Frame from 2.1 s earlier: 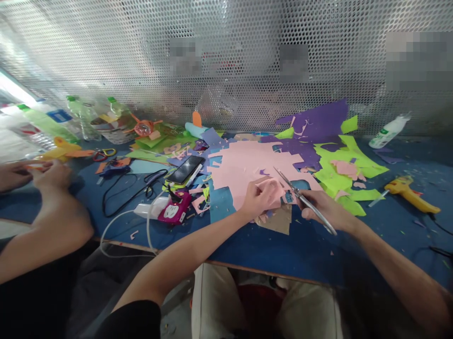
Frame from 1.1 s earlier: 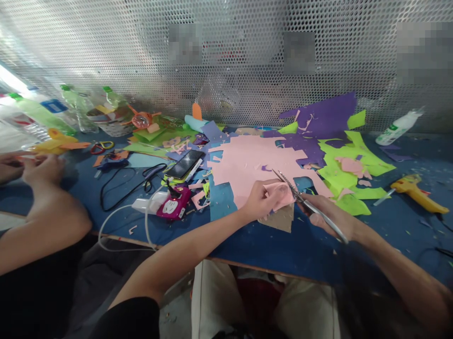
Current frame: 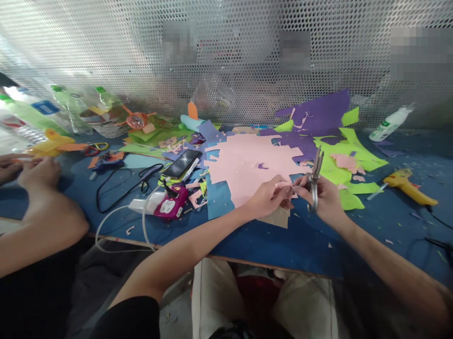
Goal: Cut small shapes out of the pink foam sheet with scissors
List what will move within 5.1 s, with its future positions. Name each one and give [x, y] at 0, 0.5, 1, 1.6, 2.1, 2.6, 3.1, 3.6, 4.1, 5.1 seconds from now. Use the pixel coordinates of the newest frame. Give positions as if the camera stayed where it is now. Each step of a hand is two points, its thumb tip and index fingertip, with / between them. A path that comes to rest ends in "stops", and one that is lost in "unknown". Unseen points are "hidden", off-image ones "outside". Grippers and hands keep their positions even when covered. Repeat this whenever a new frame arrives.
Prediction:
silver metal scissors: [314, 179] [316, 178] [294, 188] [293, 189] [298, 187] [293, 186] stops
small pink foam piece: [282, 186] [284, 183] [272, 175] [272, 175] [271, 174] [269, 172] [270, 173] [272, 172] [273, 173] [275, 176]
left hand: [293, 189]/[294, 197] [295, 189]/[285, 196] [281, 174]/[277, 186] [284, 176]/[278, 185] [280, 175]/[275, 183] [275, 167]/[273, 176] [276, 169]/[276, 178] [283, 173]/[281, 183] [283, 175]/[283, 184] [286, 177]/[282, 188]
right hand: [295, 189]/[303, 187] [296, 187]/[304, 188] [301, 206]/[293, 204] [306, 206]/[297, 207] [292, 198]/[309, 202] [288, 196]/[300, 202] [291, 199]/[293, 199] [296, 203]/[290, 201] [298, 204]/[292, 203] [299, 204]/[300, 205]

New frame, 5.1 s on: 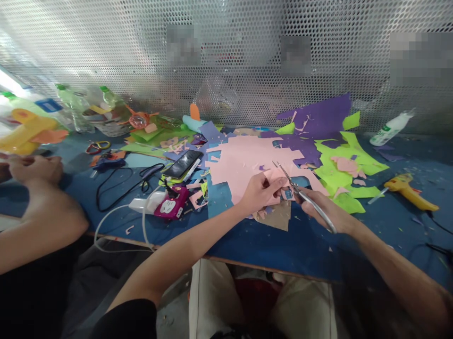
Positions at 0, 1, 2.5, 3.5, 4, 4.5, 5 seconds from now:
left hand: [288, 179]/[283, 190] [286, 178]/[284, 189] [280, 176]/[275, 168] [281, 175]/[275, 170] [283, 173]/[280, 179] [281, 174]/[278, 184] [281, 174]/[275, 185]
right hand: [301, 206]/[301, 207] [303, 205]/[301, 207] [292, 197]/[300, 201] [291, 199]/[297, 201] [294, 202]/[296, 202] stops

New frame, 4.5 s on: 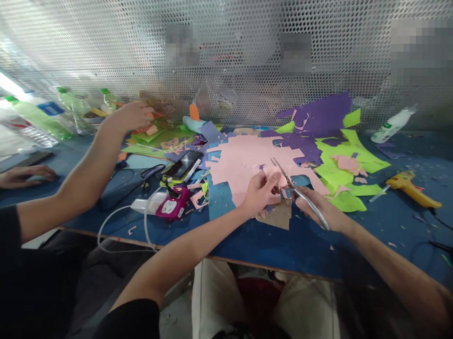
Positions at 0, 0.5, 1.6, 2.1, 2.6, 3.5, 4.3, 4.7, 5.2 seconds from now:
silver metal scissors: [294, 187] [295, 188] [296, 189] [296, 190] [308, 182] [331, 167] [300, 185] [294, 190] [294, 190]
small pink foam piece: [276, 177] [276, 177] [279, 181] [280, 183] [281, 185] [288, 183] [270, 173] stops
left hand: [281, 173]/[279, 184] [280, 173]/[276, 185] [285, 177]/[279, 189] [286, 179]/[279, 191] [286, 181]/[283, 193] [295, 190]/[285, 194] [276, 169]/[275, 173] [282, 172]/[280, 180] [282, 174]/[280, 181]

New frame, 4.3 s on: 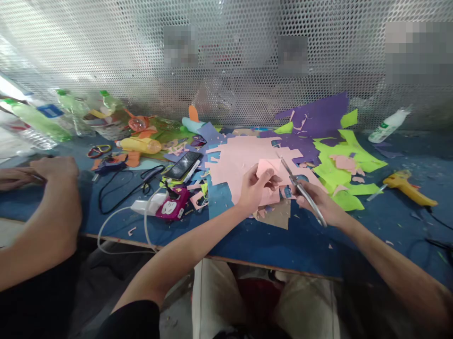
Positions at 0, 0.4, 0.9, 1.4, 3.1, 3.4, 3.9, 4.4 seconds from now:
small pink foam piece: [269, 173] [271, 174] [271, 174] [272, 175] [276, 182] stops
left hand: [275, 169]/[273, 173] [280, 173]/[278, 180] [280, 174]/[278, 181] [282, 176]/[279, 182] [282, 179]/[273, 192] [284, 179]/[277, 191] [280, 175]/[279, 184] [282, 177]/[277, 187]
right hand: [295, 199]/[296, 196] [299, 206]/[293, 206] [302, 206]/[292, 206] [301, 207]/[293, 206] [299, 209]/[294, 207] [296, 207]/[295, 207] [290, 203]/[293, 204] [300, 207]/[297, 208]

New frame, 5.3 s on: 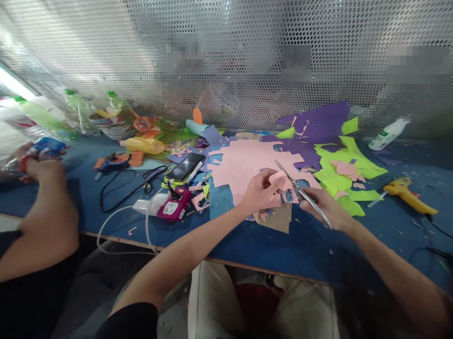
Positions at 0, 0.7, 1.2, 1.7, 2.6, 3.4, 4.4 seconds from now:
small pink foam piece: [280, 181] [270, 177] [272, 180] [273, 181] [274, 181] stops
left hand: [287, 178]/[282, 181] [279, 174]/[275, 180] [282, 176]/[279, 184] [283, 179]/[281, 186] [285, 180]/[281, 188] stops
right hand: [297, 203]/[305, 206] [291, 205]/[293, 207] [293, 209]/[293, 208] [297, 211]/[290, 208] [302, 212]/[297, 211] [308, 213]/[300, 213] [307, 211]/[305, 211]

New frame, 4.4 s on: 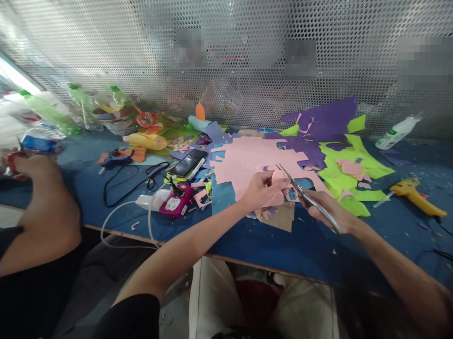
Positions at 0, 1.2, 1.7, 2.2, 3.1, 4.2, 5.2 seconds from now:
silver metal scissors: [301, 194] [302, 192] [304, 194] [298, 190] hidden [297, 191] [332, 169]
small pink foam piece: [280, 180] [280, 179] [282, 182] [280, 178] [278, 181] [279, 180] [291, 180]
left hand: [290, 181]/[287, 188] [289, 181]/[282, 193] [292, 185]/[282, 196] [289, 177]/[283, 187] stops

